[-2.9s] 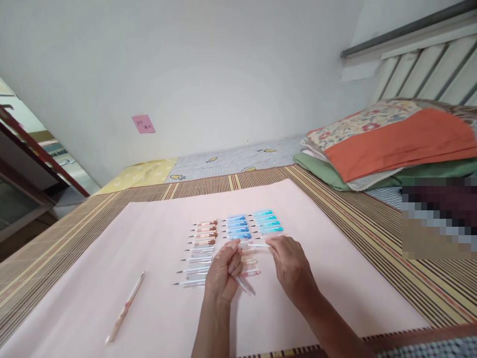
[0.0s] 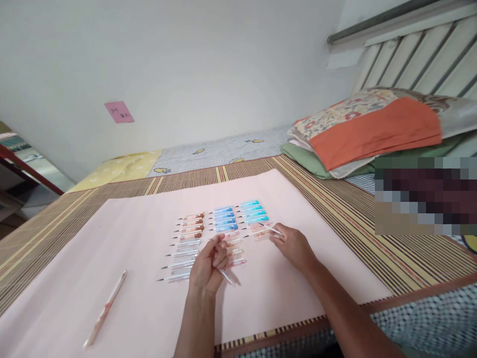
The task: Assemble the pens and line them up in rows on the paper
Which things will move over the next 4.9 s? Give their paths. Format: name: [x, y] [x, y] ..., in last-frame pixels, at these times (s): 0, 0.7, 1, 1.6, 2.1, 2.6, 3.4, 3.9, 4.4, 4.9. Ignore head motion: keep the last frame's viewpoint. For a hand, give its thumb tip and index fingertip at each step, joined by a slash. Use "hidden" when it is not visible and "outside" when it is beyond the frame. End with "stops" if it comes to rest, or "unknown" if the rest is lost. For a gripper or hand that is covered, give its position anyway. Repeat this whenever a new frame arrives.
white pen refill: [271, 230] [269, 240] [268, 242] [271, 240] [268, 239] [266, 240] stops
right hand: [274, 237]/[269, 234] [274, 239]/[270, 242] [275, 241]/[270, 243] [287, 241]/[286, 238] [278, 239]/[282, 237] [276, 238]/[281, 238] [277, 238]/[281, 238] [277, 238]/[279, 238] [277, 237]/[278, 237] [277, 234]/[279, 232]

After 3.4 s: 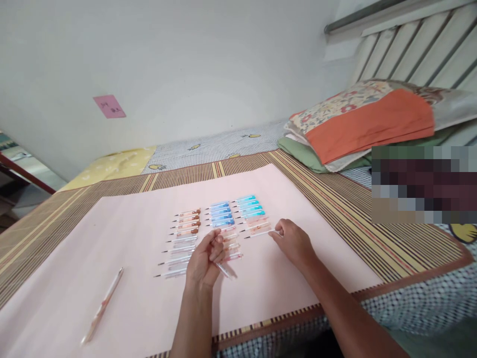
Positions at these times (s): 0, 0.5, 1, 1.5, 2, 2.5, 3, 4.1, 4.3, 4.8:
clear pink pen barrel: [225, 267] [226, 268] [226, 268] [229, 267] [234, 263] [263, 239] [263, 236] stops
left hand: [217, 231]/[219, 232] [218, 231]/[221, 232] [218, 231]/[222, 231] [212, 227]/[221, 230] [201, 226]/[223, 227] [196, 227]/[213, 224] [200, 226]/[214, 224] [204, 227]/[214, 225] stops
right hand: [273, 232]/[277, 232] [272, 232]/[275, 232] [272, 231]/[274, 231] [273, 228]/[274, 226] [232, 266]/[229, 263] [274, 238]/[267, 239] [274, 234]/[270, 239] [273, 231]/[273, 236] [288, 227]/[283, 228] [277, 234]/[275, 231]

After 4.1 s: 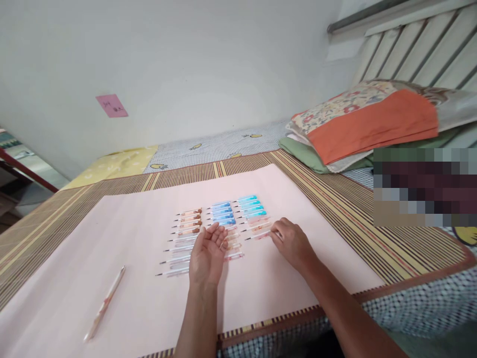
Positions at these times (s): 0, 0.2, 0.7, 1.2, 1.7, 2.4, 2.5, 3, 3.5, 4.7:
pink patterned pen: [105, 303] [105, 303] [105, 303] [105, 303] [105, 303] [105, 303] [105, 303] [105, 303] [105, 303] [102, 353]
left hand: [206, 226]/[215, 224] [205, 226]/[215, 225] [206, 227]/[216, 225] [206, 227]/[216, 225] [207, 227]/[217, 224] [210, 227]/[218, 225] [210, 227]/[219, 226] [208, 227]/[217, 225] [221, 232]/[221, 232] [114, 331]/[112, 329]
right hand: [274, 231]/[274, 236] [290, 227]/[284, 228] [278, 234]/[276, 232] [277, 234]/[276, 233] [263, 238]/[259, 240] [266, 234]/[264, 240] [265, 234]/[264, 240] [288, 226]/[279, 223] [264, 233]/[255, 235] [285, 224]/[279, 220]

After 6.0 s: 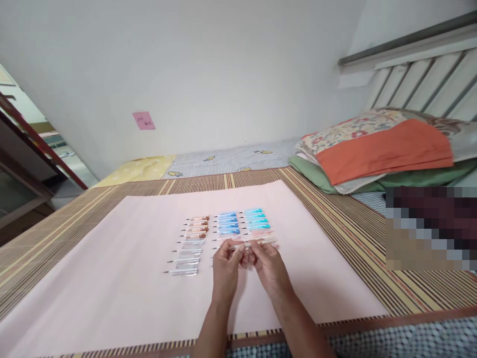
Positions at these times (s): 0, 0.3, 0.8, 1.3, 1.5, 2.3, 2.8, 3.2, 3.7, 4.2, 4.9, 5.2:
pink patterned pen: [250, 245] [249, 244] [251, 243] [252, 245] [258, 245] [259, 247] [260, 246] [270, 246] [235, 268] [234, 270] [237, 259] [234, 259]
white pen refill: hidden hidden hidden hidden [239, 244] [240, 245] [238, 245] [238, 239] [244, 247] [247, 251] [241, 246] [250, 248]
left hand: [245, 244]/[244, 247] [244, 242]/[243, 251] [243, 243]/[243, 234] [242, 243]/[242, 247] [230, 237]/[239, 252] [232, 239]/[236, 242] [228, 236]/[225, 253] [224, 235]/[226, 247] [230, 237]/[239, 250] [234, 239]/[233, 255] [230, 234]/[226, 257] [235, 235]/[232, 253]
right hand: [252, 240]/[253, 255] [251, 240]/[254, 259] [254, 240]/[255, 251] [252, 242]/[253, 251] [250, 242]/[252, 251] [249, 245]/[251, 252] [254, 242]/[253, 246] [261, 240]/[261, 239] [235, 254]/[229, 262] [229, 263]/[232, 279] [239, 263]/[244, 276] [258, 249]/[259, 249]

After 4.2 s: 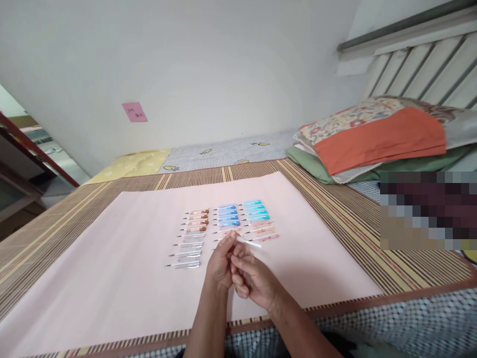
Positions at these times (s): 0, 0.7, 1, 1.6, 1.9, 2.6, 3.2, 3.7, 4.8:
pink patterned pen: [237, 261] [239, 250] [236, 250] [231, 252] [228, 253] hidden hidden hidden hidden
white pen refill: [249, 242] [243, 238] [251, 239] [273, 224] [271, 246] [276, 226] [254, 241] [253, 240] [260, 241]
left hand: [236, 230]/[235, 247] [231, 226]/[228, 249] [237, 227]/[233, 245] [230, 226]/[227, 240] [228, 226]/[223, 240] [241, 229]/[237, 243] [251, 234]/[248, 243] [243, 230]/[241, 235] [247, 236]/[249, 239]
right hand: [232, 254]/[235, 269] [242, 254]/[247, 266] [260, 239]/[261, 239] [288, 228]/[287, 231] [281, 246]/[278, 246] [281, 232]/[279, 233] [258, 247]/[255, 248] [257, 251]/[260, 250] [285, 233]/[283, 234]

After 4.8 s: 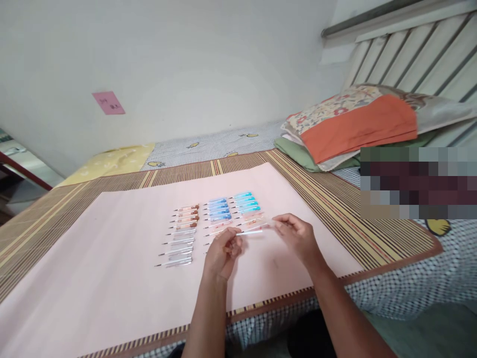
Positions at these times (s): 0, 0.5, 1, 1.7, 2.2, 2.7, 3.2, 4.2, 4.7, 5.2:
pink patterned pen: hidden hidden hidden hidden hidden hidden hidden hidden [269, 226] [262, 236]
white pen refill: [250, 233] [256, 236] [252, 234] [246, 228] [254, 235] [254, 237] [254, 238] [254, 238] [236, 226] [229, 223]
left hand: [237, 229]/[239, 232] [246, 232]/[245, 234] [245, 228]/[243, 238] [235, 226]/[234, 235] [241, 228]/[241, 241] [244, 228]/[243, 240] [246, 228]/[245, 239] [249, 229]/[247, 241] [230, 229]/[230, 234] [218, 226]/[219, 229]
right hand: [274, 223]/[273, 223] [267, 229]/[264, 229] [260, 232]/[256, 228] [276, 254]/[270, 254] [272, 233]/[270, 231] [271, 233]/[270, 233] [269, 234]/[265, 236] [265, 236]/[262, 229] [277, 226]/[275, 222] [270, 235]/[267, 235]

